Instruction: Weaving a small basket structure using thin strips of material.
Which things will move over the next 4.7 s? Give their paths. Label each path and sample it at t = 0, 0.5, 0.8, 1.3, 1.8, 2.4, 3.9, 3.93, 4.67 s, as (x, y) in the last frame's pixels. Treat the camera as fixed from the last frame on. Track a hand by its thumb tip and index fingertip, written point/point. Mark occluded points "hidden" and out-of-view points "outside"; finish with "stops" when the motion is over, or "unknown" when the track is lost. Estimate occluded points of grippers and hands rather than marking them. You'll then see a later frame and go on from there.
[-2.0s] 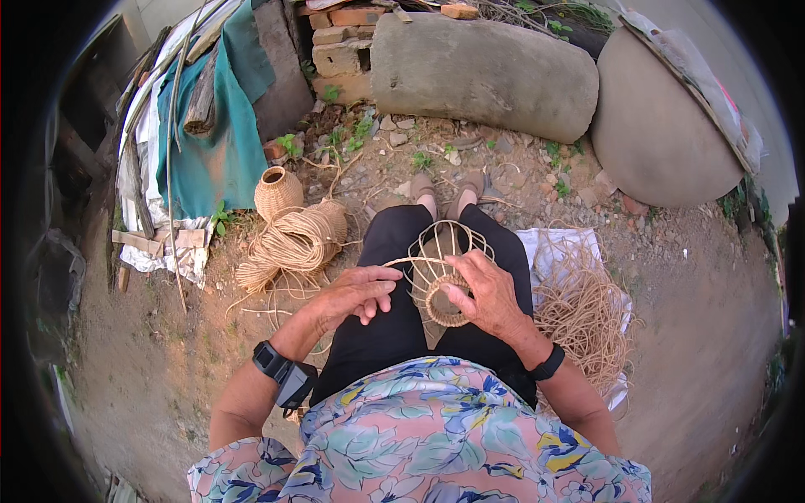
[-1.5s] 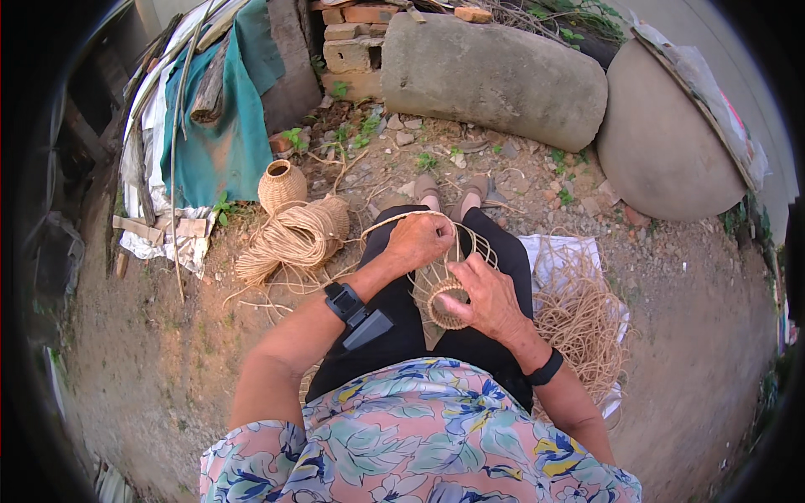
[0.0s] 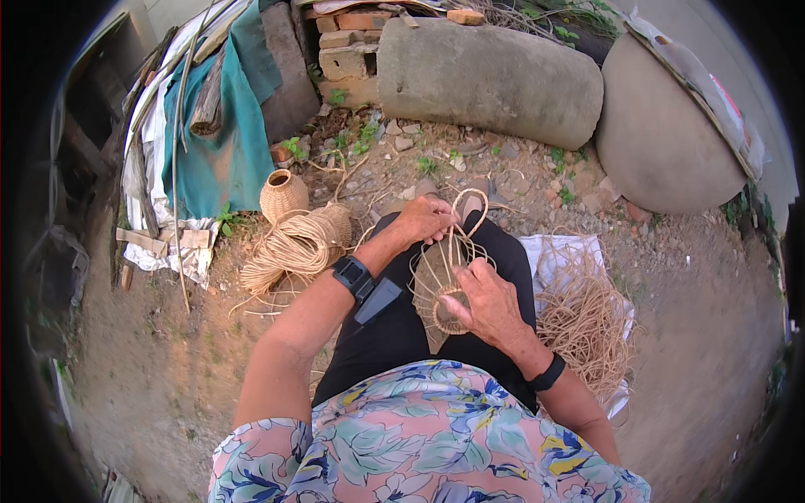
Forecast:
unfinished ribbed basket frame: (449, 282) (452, 285) (453, 277) (444, 277) (449, 277) (452, 277) (454, 264) (455, 264) (452, 280)
tan weaving strand: (468, 196) (443, 219) (369, 264) (376, 285) (351, 273) (393, 233) (451, 261) (451, 262) (394, 298)
left hand: (457, 217)/(458, 221) (437, 243)/(430, 232) (328, 249)/(319, 235) (399, 222)/(413, 208) (213, 239)/(218, 240) (416, 295)/(406, 303) (443, 273)/(440, 267) (443, 272)/(440, 268) (444, 264)/(447, 252)
right hand: (449, 299)/(458, 275) (462, 260)/(459, 244) (483, 265)/(481, 250) (468, 270)/(469, 257) (490, 268)/(488, 260) (473, 253)/(472, 246) (489, 256)/(492, 248) (488, 257)/(491, 249) (473, 263)/(488, 250)

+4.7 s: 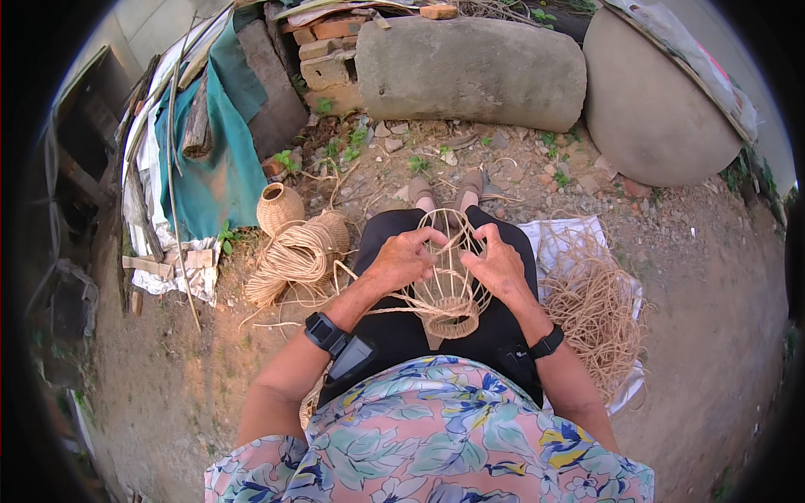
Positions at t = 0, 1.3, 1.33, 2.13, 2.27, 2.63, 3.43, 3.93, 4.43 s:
unfinished ribbed basket frame: (447, 274) (450, 270) (451, 270) (452, 261) (454, 261) (454, 256) stops
tan weaving strand: (390, 297) (358, 289) (360, 289) (389, 220) (392, 206) (409, 202) (426, 280) (405, 196) (467, 222)
left hand: (437, 259)/(438, 247) (287, 287)/(285, 292) (293, 287)/(289, 291) (430, 245)/(426, 244) (431, 245)/(433, 240) (457, 258)/(462, 241) (397, 260)/(406, 243) (425, 206)/(428, 210) (448, 231)/(449, 230)
right hand: (466, 256)/(481, 241) (473, 254)/(486, 245) (473, 253)/(487, 245) (485, 252)/(496, 248) (485, 245)/(505, 231) (479, 245)/(488, 226) (485, 236)/(486, 228) (486, 238)/(488, 232) (477, 242)/(490, 220)

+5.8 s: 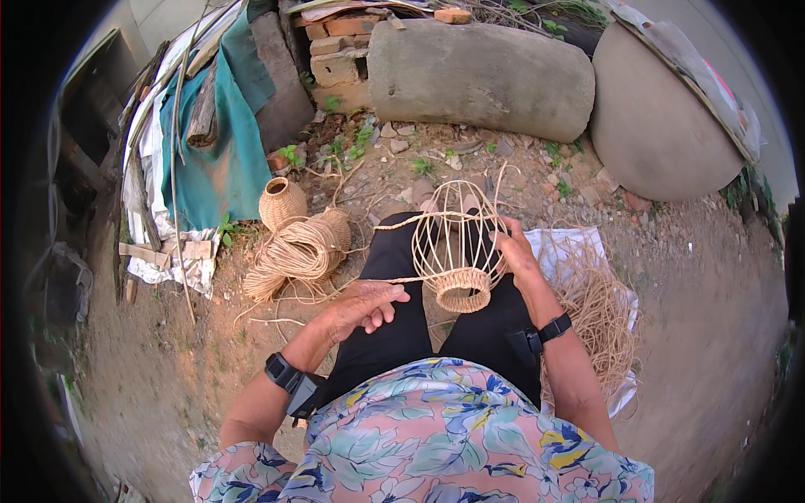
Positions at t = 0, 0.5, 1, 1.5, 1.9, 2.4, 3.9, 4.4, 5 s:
tan weaving strand: (392, 280) (412, 205) (436, 193) (437, 192) (430, 206) (434, 191) (399, 286) (365, 275) (445, 208)
left hand: (397, 288)/(402, 301) (449, 240)/(443, 237) (468, 243)/(474, 235) (453, 224)/(449, 215) (466, 253)/(448, 254) (468, 238)/(469, 227) (431, 232)/(425, 228) (212, 283)/(217, 284) (446, 243)/(442, 243)
right hand: (494, 236)/(500, 221) (492, 239)/(508, 218) (484, 246)/(500, 219) (478, 246)/(496, 222) (478, 244)/(496, 223) (477, 244)/(493, 225) (481, 252)/(505, 219) (492, 230)/(510, 209) (453, 226)/(471, 201)

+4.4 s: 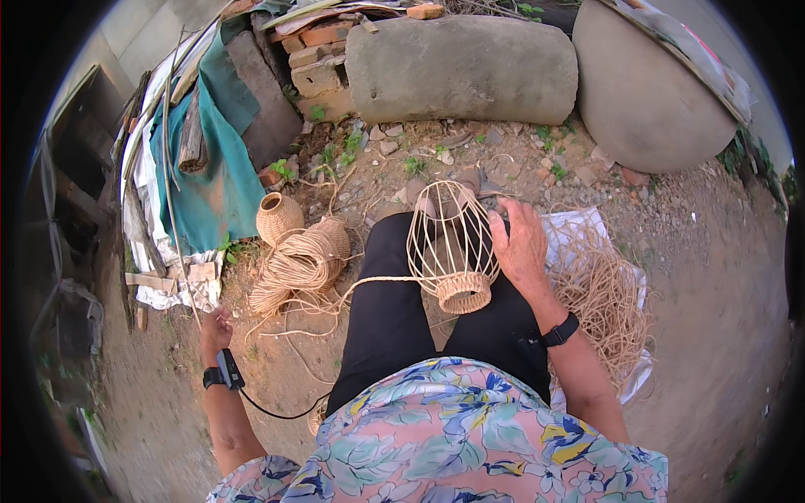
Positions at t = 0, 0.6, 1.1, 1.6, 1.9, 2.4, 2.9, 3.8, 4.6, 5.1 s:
unfinished ribbed basket frame: (453, 246) (453, 249) (455, 249) (451, 251) (452, 249) (450, 253) (444, 254) (445, 248) (438, 266) (436, 268)
tan weaving strand: (365, 280) (432, 206) (458, 221) (395, 311) (400, 307) (361, 267) (427, 279) (406, 263) (375, 241) (371, 237)
left hand: (215, 304)/(220, 305) (436, 242)/(433, 242) (443, 246)/(443, 229) (427, 254)/(425, 253) (429, 243)/(426, 231) (250, 282)/(254, 273) (408, 288)/(405, 284) (401, 288)/(400, 273) (443, 295)/(447, 288) (432, 279)/(442, 279)
right hand: (482, 223)/(498, 199) (442, 223)/(459, 196) (459, 222)/(477, 205) (466, 223)/(479, 206) (473, 225)/(482, 210) (476, 230)/(483, 213) (474, 232)/(477, 215) (485, 230)/(483, 219) (468, 248)/(469, 238) (466, 249)/(474, 237)

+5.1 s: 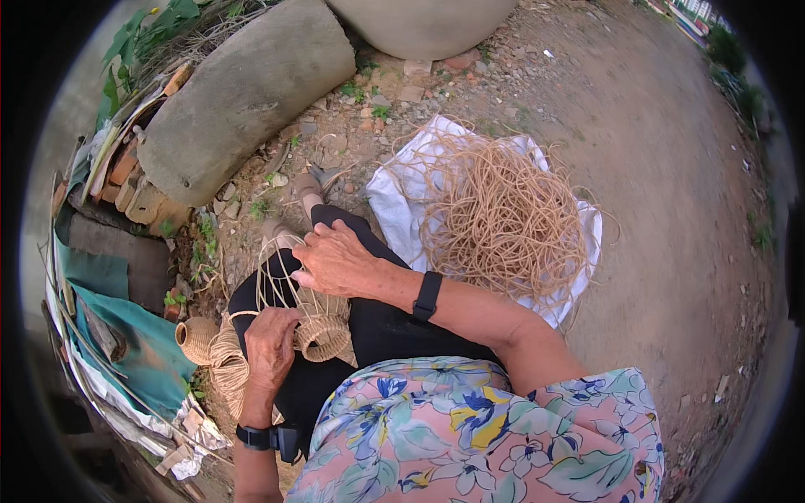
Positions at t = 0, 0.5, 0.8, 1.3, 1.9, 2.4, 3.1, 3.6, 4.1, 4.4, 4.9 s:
tan weaving strand: hidden hidden (402, 227) (260, 280) (262, 293) (258, 262) (138, 281) (184, 314) (197, 316) (203, 315) (251, 324)
left hand: (293, 322)/(298, 317) (283, 321)/(286, 311) (281, 310)/(281, 300) (143, 334)/(155, 335) (235, 313)/(250, 295) (193, 328)/(207, 334) (142, 338)/(156, 340) (139, 353)/(143, 341) (146, 371)/(158, 373) (157, 369)/(164, 365) (188, 442)/(201, 445)
right hand: (305, 271)/(308, 252) (473, 240)/(474, 241) (405, 237)/(398, 237) (394, 243)/(391, 251) (283, 260)/(288, 256) (371, 169)/(373, 170) (262, 201)/(297, 224) (251, 257)/(257, 265) (268, 226)/(286, 240) (272, 228)/(289, 239) (356, 152)/(366, 151)

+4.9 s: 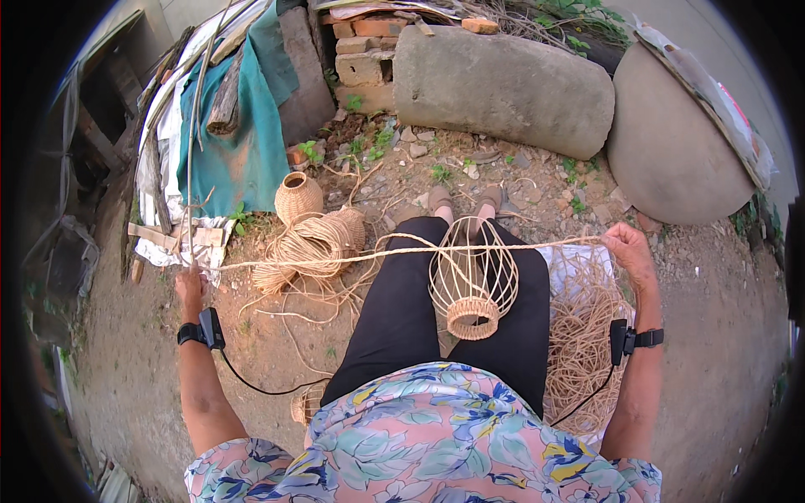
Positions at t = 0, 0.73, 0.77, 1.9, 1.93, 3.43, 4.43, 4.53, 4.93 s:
tan weaving strand: (409, 250) (429, 233) (428, 236) (457, 276) (457, 274) (436, 264) (439, 273) (434, 280) (440, 276)
left hand: (204, 251)/(210, 265) (323, 229)/(330, 240) (318, 229)/(325, 239) (428, 280)/(432, 250) (437, 285)/(442, 253) (439, 274)/(447, 281) (426, 281)/(432, 279) (423, 288)/(422, 292) (430, 281)/(422, 291)
right hand: (598, 238)/(600, 242) (547, 248)/(546, 249) (549, 248)/(548, 249) (485, 266)/(493, 279) (482, 266)/(489, 279) (488, 255)/(489, 244) (510, 267)/(509, 280) (510, 265)/(509, 279) (492, 255)/(494, 252)

